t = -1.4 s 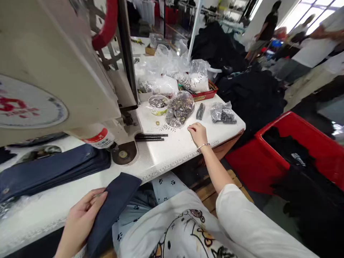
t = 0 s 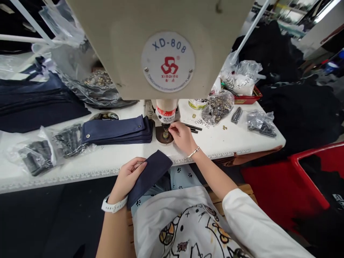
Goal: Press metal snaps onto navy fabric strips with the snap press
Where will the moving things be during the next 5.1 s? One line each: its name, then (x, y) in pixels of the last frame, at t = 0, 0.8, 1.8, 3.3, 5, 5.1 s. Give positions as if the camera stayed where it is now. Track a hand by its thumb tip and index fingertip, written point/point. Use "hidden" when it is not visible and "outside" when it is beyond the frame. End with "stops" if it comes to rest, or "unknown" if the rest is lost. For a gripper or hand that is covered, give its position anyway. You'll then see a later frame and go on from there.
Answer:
navy fabric strip: (149, 176) (149, 176) (150, 180) (164, 160) (156, 136) (156, 137)
left hand: (148, 163)/(148, 164) (148, 163)/(148, 164) (155, 169)/(156, 171) (169, 166)/(162, 170) unknown
right hand: (171, 129)/(170, 131) (169, 129)/(171, 132) (166, 152)/(162, 146) (180, 168)/(177, 164) (166, 135)/(168, 135) (166, 134)/(168, 135)

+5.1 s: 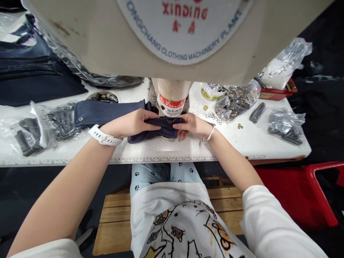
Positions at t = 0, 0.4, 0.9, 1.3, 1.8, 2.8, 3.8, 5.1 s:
navy fabric strip: (158, 129) (160, 130) (160, 133) (167, 140) (167, 140) (166, 135) (166, 133) (166, 128)
right hand: (170, 127)/(173, 128) (171, 127)/(173, 127) (172, 131)/(174, 130) (178, 150)/(174, 144) (173, 145)/(173, 146) (173, 139)/(173, 139) (173, 137)/(176, 137) (172, 128)/(176, 128)

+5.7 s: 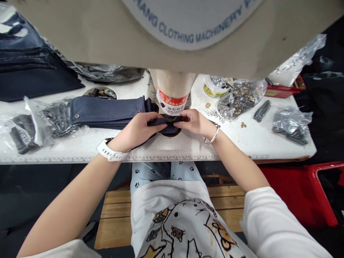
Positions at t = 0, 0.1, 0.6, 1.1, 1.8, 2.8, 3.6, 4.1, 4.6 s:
navy fabric strip: (166, 126) (167, 126) (168, 126) (171, 148) (171, 163) (167, 131) (168, 132) (167, 130) (168, 127)
left hand: (167, 124)/(166, 125) (166, 123)/(166, 124) (166, 122)/(164, 125) (171, 152)/(170, 152) (178, 171)/(175, 172) (169, 131)/(166, 135) (170, 130)/(167, 135) (167, 129)/(167, 133) (166, 125)/(166, 129)
right hand: (173, 125)/(174, 124) (173, 125)/(174, 125) (173, 123)/(174, 123) (181, 150)/(182, 147) (180, 168)/(179, 168) (171, 138)/(175, 135) (173, 136)/(177, 136) (173, 132)/(175, 132) (173, 126)/(175, 127)

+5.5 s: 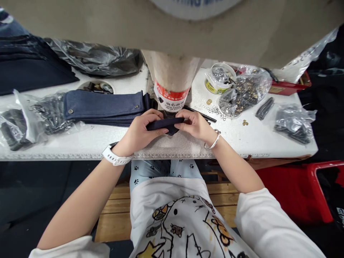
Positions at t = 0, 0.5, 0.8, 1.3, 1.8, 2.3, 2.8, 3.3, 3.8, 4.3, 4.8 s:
left hand: (167, 129)/(164, 127) (169, 129)/(165, 127) (167, 126)/(166, 126) (164, 119)/(165, 123) (164, 114)/(165, 123) stops
right hand: (174, 125)/(175, 124) (170, 134)/(175, 128) (171, 130)/(174, 128) (170, 127)/(174, 127) (169, 129)/(174, 126) (170, 126)/(174, 125) (171, 122)/(175, 123) (172, 125)/(174, 122) (172, 127)/(174, 124) stops

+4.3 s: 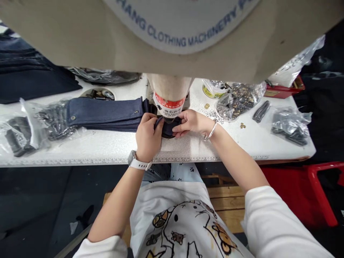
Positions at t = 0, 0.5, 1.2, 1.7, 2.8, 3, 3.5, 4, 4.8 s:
left hand: (161, 119)/(161, 129) (161, 119)/(160, 129) (162, 119)/(160, 129) (161, 119)/(160, 130) (162, 120)/(160, 130) (168, 128)/(164, 129) (169, 132)/(168, 125) (166, 131)/(166, 130) (161, 125)/(162, 128)

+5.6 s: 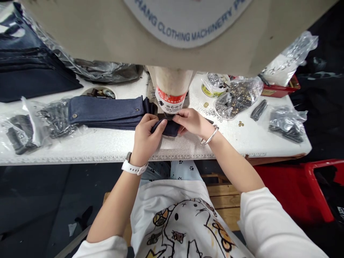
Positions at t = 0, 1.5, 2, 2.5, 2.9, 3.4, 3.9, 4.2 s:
navy fabric strip: (168, 128) (169, 149) (168, 130) (167, 135) (166, 128) (167, 128) stops
left hand: (166, 122)/(163, 132) (173, 157)/(170, 162) (168, 128)/(163, 137) (169, 129)/(158, 142) (167, 122)/(157, 135) (166, 122)/(159, 134) (165, 119)/(160, 130) (164, 119)/(163, 124)
right hand: (168, 116)/(175, 123) (180, 154)/(178, 154) (172, 141)/(172, 134) (172, 144)/(176, 138) (170, 135)/(175, 131) (170, 132)/(174, 129) (169, 129)/(172, 126) (169, 130)/(172, 126)

